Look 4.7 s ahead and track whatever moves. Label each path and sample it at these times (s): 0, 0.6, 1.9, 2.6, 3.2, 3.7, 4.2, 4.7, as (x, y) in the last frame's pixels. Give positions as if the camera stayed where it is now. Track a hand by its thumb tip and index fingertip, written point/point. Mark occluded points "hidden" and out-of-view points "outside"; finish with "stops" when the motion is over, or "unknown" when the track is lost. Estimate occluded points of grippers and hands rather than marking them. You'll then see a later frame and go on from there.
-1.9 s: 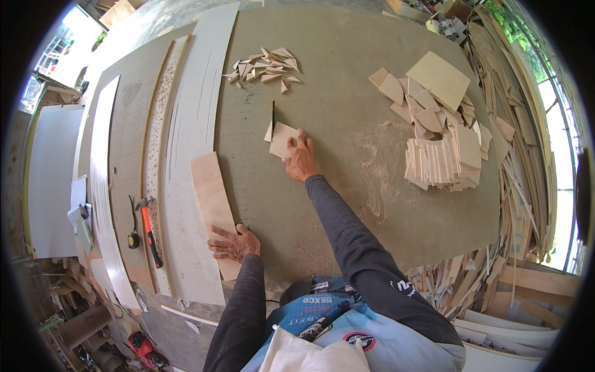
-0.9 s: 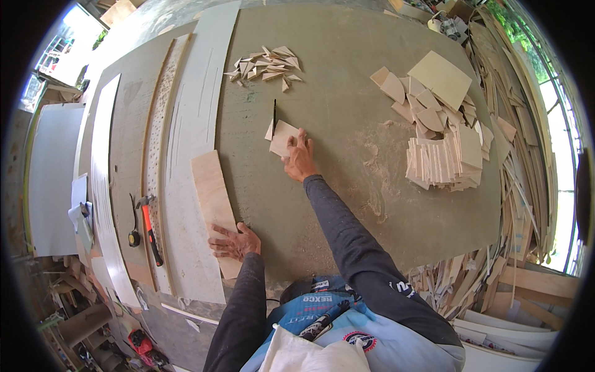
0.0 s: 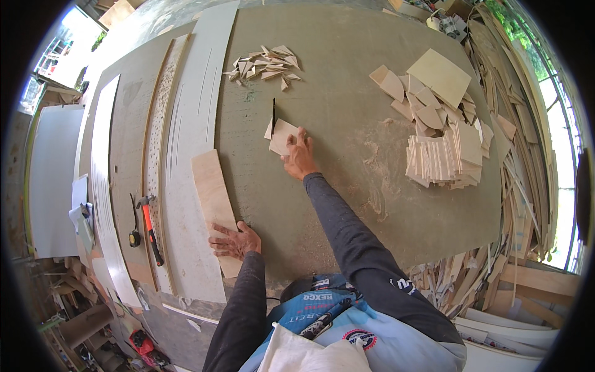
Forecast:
small plywood piece: (284, 138) (284, 139) (284, 139) (284, 137) (283, 131) (288, 118) (286, 132) (287, 135)
right hand: (284, 157)/(291, 136) (285, 158)/(292, 137) (293, 155)/(287, 140) (287, 147)/(289, 130) (287, 142)/(288, 124) (293, 135)/(289, 124) (295, 147)/(286, 136) (295, 150)/(287, 139)

